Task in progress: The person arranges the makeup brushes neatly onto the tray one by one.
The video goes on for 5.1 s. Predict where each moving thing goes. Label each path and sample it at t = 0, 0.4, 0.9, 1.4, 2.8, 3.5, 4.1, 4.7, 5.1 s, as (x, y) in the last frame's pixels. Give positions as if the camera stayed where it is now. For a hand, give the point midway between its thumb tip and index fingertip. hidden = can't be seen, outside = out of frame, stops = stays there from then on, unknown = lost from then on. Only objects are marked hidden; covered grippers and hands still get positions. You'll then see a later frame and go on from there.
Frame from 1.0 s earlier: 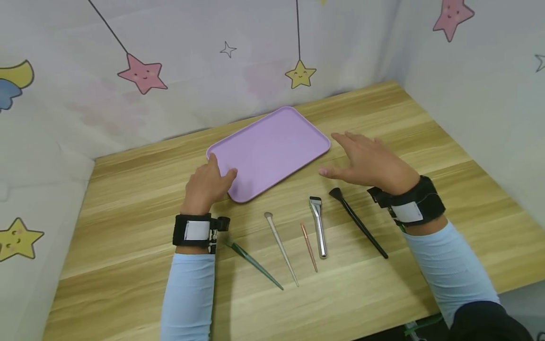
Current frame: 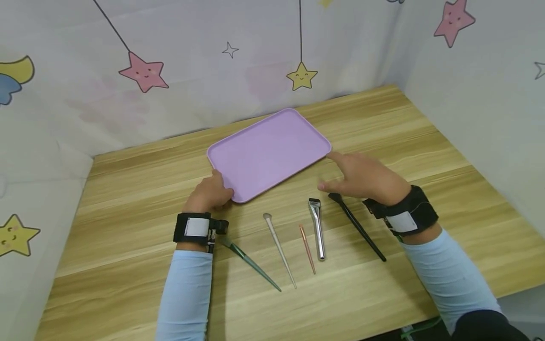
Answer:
black makeup brush: (358, 226) (358, 226) (358, 226) (358, 226) (358, 219) (328, 200) (315, 187) (313, 169) (315, 161)
right hand: (315, 168) (318, 174) (318, 177) (325, 189) (352, 220) (322, 200) (307, 187) (306, 169) (308, 159)

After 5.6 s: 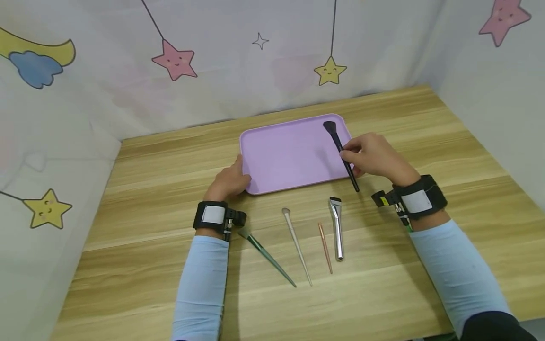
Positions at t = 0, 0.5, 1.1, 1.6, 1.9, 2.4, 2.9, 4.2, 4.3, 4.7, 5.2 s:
right hand: (335, 154) (336, 149) (335, 147) (335, 147) (338, 145) (338, 144) (334, 142) (332, 156) (332, 156) (333, 164) (332, 180)

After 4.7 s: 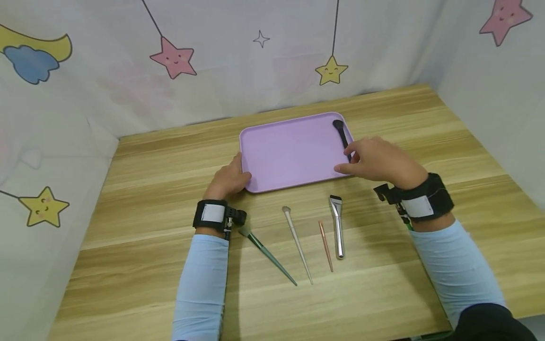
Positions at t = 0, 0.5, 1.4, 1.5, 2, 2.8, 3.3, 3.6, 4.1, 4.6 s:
wide silver makeup brush: (338, 227) (338, 227) (338, 227) (338, 227) (338, 227) (341, 221) (344, 211) (340, 200) (332, 185) (331, 179)
right hand: (334, 164) (333, 181) (333, 203) (333, 204) (333, 208) (331, 211) (337, 208) (335, 199) (327, 188) (323, 180)

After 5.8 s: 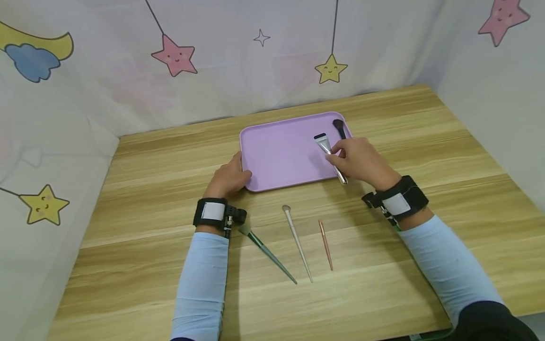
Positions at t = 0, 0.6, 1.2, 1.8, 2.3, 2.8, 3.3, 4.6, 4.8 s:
wide silver makeup brush: (332, 159) (331, 155) (330, 152) (324, 151) stops
right hand: (323, 159) (324, 154) (325, 152) (324, 151) (322, 151) (324, 155) (324, 150) (312, 160) (312, 161)

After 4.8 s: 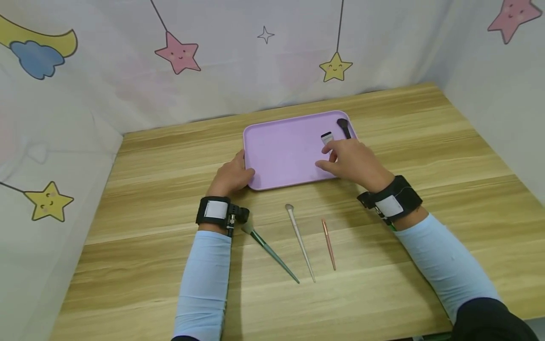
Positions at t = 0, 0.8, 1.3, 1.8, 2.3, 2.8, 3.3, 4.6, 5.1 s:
right hand: (315, 161) (317, 168) (318, 176) (319, 186) (318, 191) (318, 198) (318, 204) (322, 217) (323, 222)

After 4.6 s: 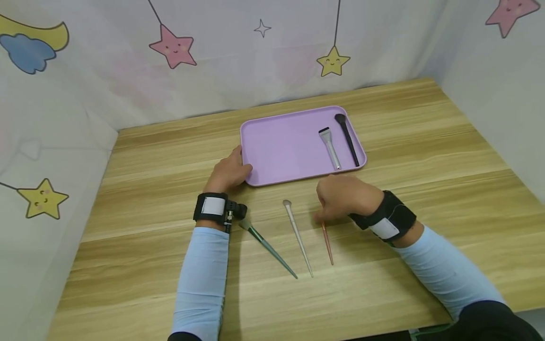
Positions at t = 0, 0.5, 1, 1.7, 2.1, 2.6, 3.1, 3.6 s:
small rose-gold makeup brush: (327, 241) (327, 241) (327, 240) (320, 218) (315, 207) (314, 194) (312, 184) (312, 180)
right hand: (320, 213) (320, 218) (324, 223) (323, 215) (322, 209) (314, 197) (309, 186) (310, 183)

